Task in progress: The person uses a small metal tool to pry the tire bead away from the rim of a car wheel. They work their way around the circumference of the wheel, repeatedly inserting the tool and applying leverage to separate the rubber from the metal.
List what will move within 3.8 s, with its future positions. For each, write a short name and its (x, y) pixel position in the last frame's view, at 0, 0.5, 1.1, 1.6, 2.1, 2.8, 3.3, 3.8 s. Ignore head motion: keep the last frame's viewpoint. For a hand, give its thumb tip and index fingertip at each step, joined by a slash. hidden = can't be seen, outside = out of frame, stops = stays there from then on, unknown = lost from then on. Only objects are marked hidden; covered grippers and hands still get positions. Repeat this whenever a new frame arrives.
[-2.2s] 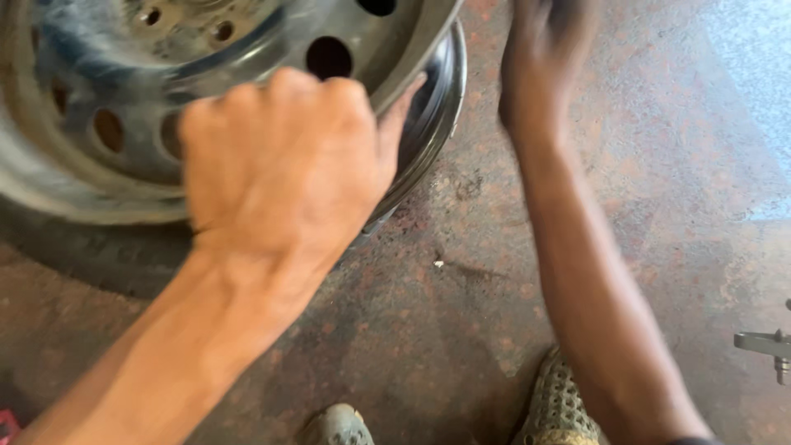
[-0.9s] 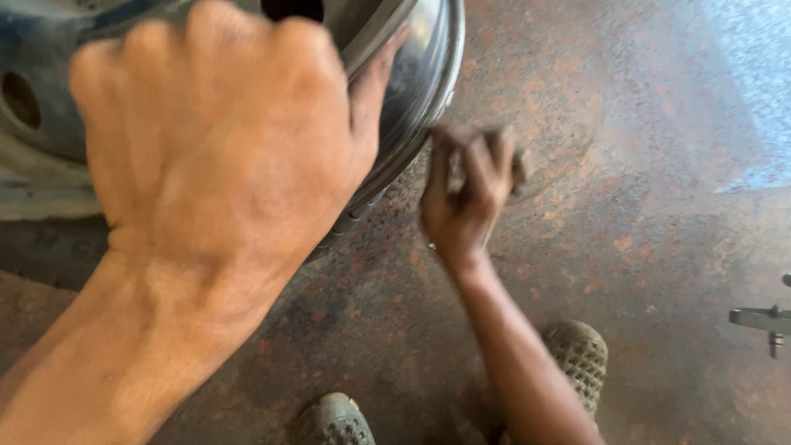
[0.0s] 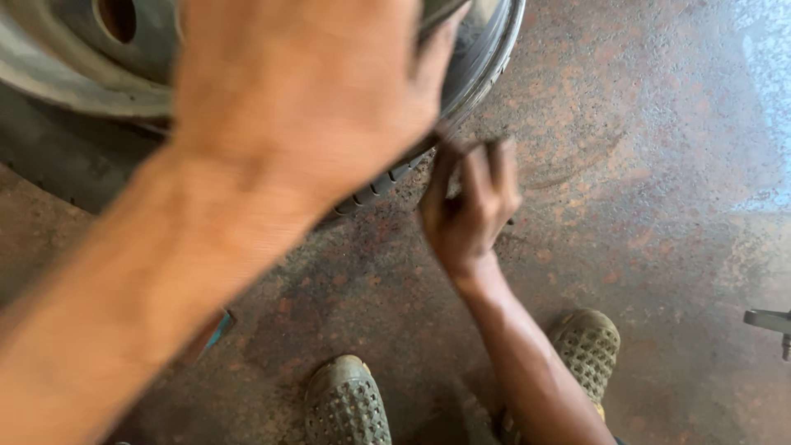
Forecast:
black steel wheel rim: (173, 37) outside outside outside outside (300, 48) (300, 48) outside
small knife with dark handle: (494, 204) (538, 124) (591, 30) (596, 99) (524, 176) (406, 249) (424, 238) (448, 224)
piece of reddish-brown sandpaper: (210, 336) hidden hidden hidden hidden (223, 305) (509, 158) (509, 100)
left hand: (425, 22)/(375, 31) (431, 69)/(323, 84) (448, 30)/(355, 27) (448, 45)/(359, 43) (451, 36)/(370, 30) (237, 311)/(207, 297) (475, 199)/(480, 161) outside
right hand: (452, 140)/(447, 141) outside outside (488, 71)/(484, 63) (456, 126)/(450, 116) (403, 234)/(397, 218) (495, 173)/(490, 151) (477, 118)/(498, 56)

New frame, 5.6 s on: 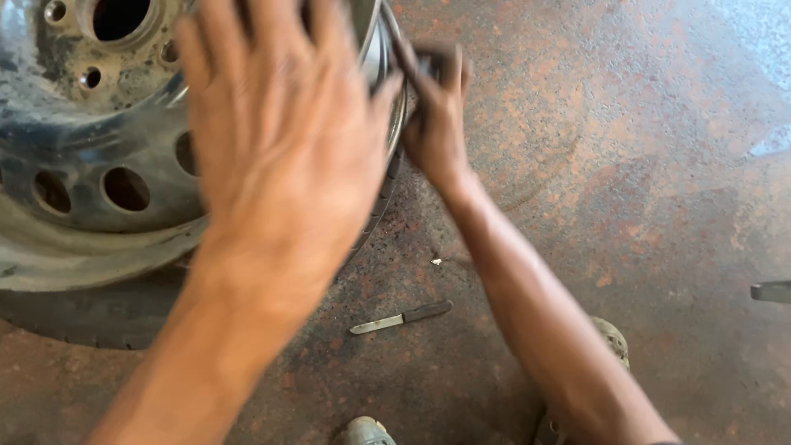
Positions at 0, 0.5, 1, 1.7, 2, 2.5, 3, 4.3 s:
black steel wheel rim: (154, 111) (135, 109) (159, 137) (138, 128) (137, 133) (150, 121) (169, 142) (158, 152)
piece of reddish-brown sandpaper: (423, 68) (415, 113) (406, 160) (409, 46) (412, 54) (416, 68) (421, 81) hidden
left hand: (382, 94)/(307, 11) (323, 99)/(319, 45) (345, 108)/(333, 62) (284, 178)/(289, 158) (332, 216)/(290, 198) (377, 36)/outside (363, 142)/(355, 110) (362, 126)/(352, 95)
right hand: (409, 91)/(391, 47) outside (400, 157)/(407, 175) (394, 35)/(404, 46) (379, 43)/(388, 18) (401, 96)/(405, 81) (399, 84)/(412, 82) (392, 94)/(396, 72)

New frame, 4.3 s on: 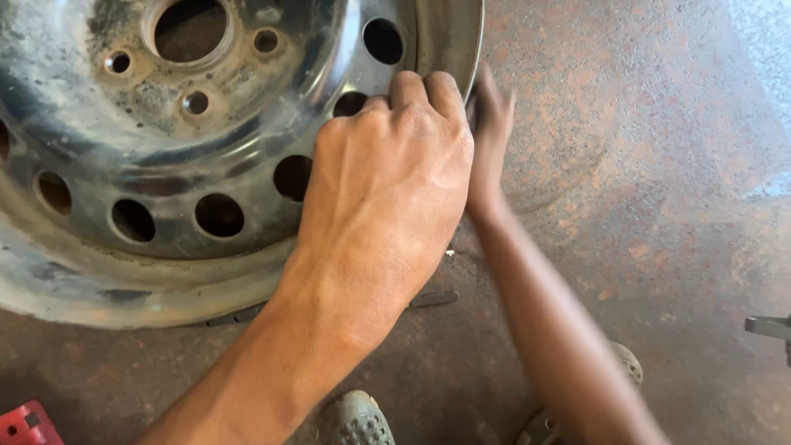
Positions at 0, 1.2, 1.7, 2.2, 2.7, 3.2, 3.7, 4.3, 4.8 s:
black steel wheel rim: (210, 124) (223, 118) (208, 113) (210, 127) (247, 132) (253, 102) (236, 88) (222, 108) (253, 93)
piece of reddish-brown sandpaper: hidden hidden hidden hidden (454, 186) (454, 149) (454, 115) (458, 50) (442, 190)
left hand: (419, 129)/(415, 96) (409, 123)/(403, 94) (363, 226)/(300, 226) (232, 293)/(151, 254) (494, 129)/(426, 128) (482, 142)/(417, 148) (477, 122)/(409, 124) (464, 92)/(432, 57) (440, 174)/(444, 112)

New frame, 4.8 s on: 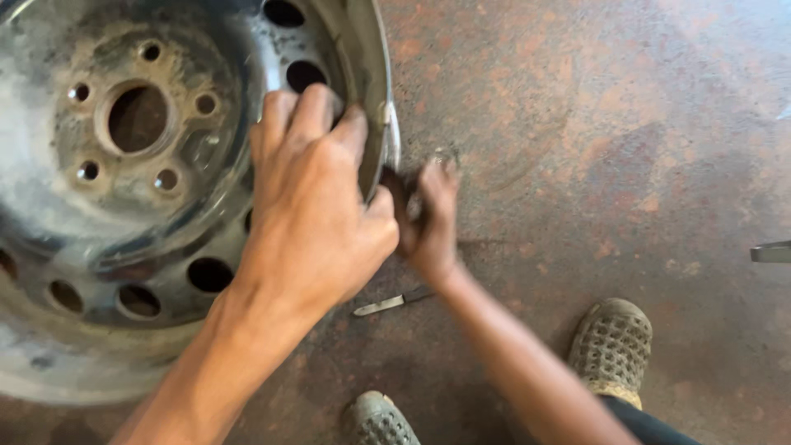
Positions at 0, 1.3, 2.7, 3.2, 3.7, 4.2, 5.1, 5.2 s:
black steel wheel rim: (154, 167) (147, 184) (148, 209) (158, 218) (148, 213) (153, 221) (156, 214) (165, 220)
piece of reddish-brown sandpaper: (400, 195) (413, 86) (431, 169) (432, 165) (433, 161) (434, 157) (433, 167) (429, 100)
left hand: (370, 192)/(359, 130) (371, 204)/(351, 124) (375, 190)/(350, 127) (378, 186)/(357, 138) (368, 187)/(357, 147) (373, 178)/(362, 132) (375, 193)/(356, 139) (381, 194)/(363, 146)
right hand: (392, 154)/(400, 157) (396, 89)/(400, 71) (430, 196)/(395, 144) (436, 159)/(393, 120) (442, 242)/(398, 189) (413, 224)/(393, 174) (446, 188)/(395, 159) (431, 164)/(392, 135)

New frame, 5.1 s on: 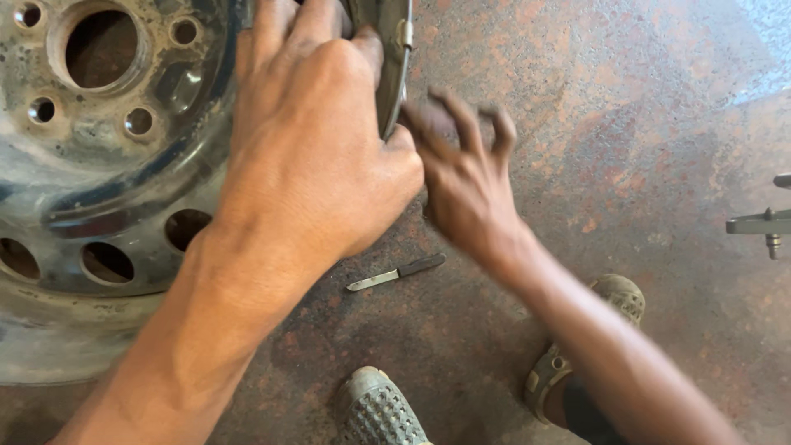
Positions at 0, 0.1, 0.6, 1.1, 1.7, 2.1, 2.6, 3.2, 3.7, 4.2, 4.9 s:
black steel wheel rim: (142, 142) (154, 149) (153, 139) (164, 141) (136, 154) (136, 151) (142, 135) (152, 136) (131, 144) (129, 135) (159, 131)
piece of reddish-brown sandpaper: (434, 121) (432, 47) hidden hidden (417, 194) (438, 109) hidden hidden (432, 154) hidden hidden
left hand: (389, 131)/(370, 68) (396, 132)/(378, 76) (393, 120)/(382, 74) (399, 132)/(376, 71) (381, 117)/(375, 59) (387, 122)/(376, 70) (392, 114)/(375, 70) (388, 125)/(377, 73) (386, 124)/(367, 66) (386, 119)/(364, 66) (338, 197)/(300, 176)
right hand: (446, 144)/(394, 111) (430, 119)/(392, 84) (435, 188)/(401, 133) (411, 130)/(403, 72) (418, 211)/(386, 160) (415, 175)/(396, 108) (440, 140)/(401, 78) (415, 121)/(397, 69) (427, 187)/(394, 152) (406, 86)/(380, 39) (425, 141)/(391, 72)

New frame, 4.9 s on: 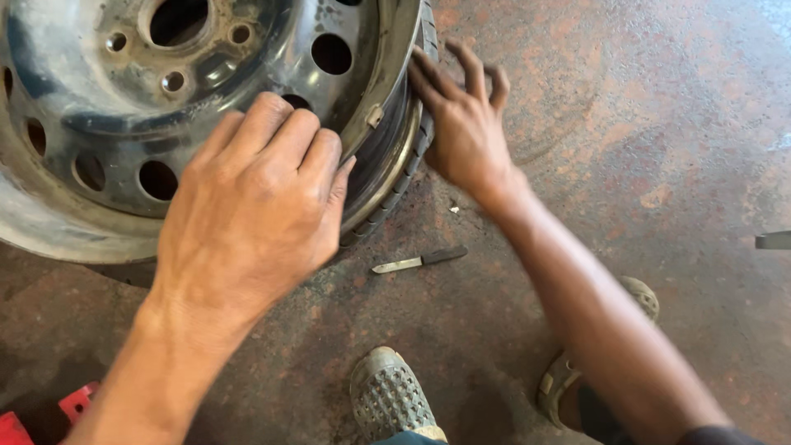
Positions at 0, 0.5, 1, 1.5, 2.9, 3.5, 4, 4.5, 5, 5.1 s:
black steel wheel rim: (198, 99) (176, 97) (192, 116) (184, 128) (194, 124) (176, 131) (178, 133) (182, 146) (172, 135) (182, 138)
piece of reddish-brown sandpaper: hidden (433, 111) (426, 52) hidden hidden (425, 74) (435, 100) (428, 111) (423, 143) (424, 112)
left hand: (345, 170)/(313, 150) (388, 10)/outside (359, 123)/(352, 81) (360, 123)/(352, 74) (369, 103)/(348, 67) (356, 110)/(351, 70) (360, 98)/(353, 65) (363, 111)/(353, 55) (367, 116)/(353, 73) (365, 119)/(356, 77)
right hand: (433, 140)/(404, 75) (443, 161)/(397, 113) (426, 130)/(389, 76) (428, 144)/(391, 102) (424, 160)/(396, 110) (438, 147)/(386, 98) (424, 101)/(417, 81) (401, 108)/(404, 120) (398, 122)/(410, 140) (395, 101)/(403, 110)

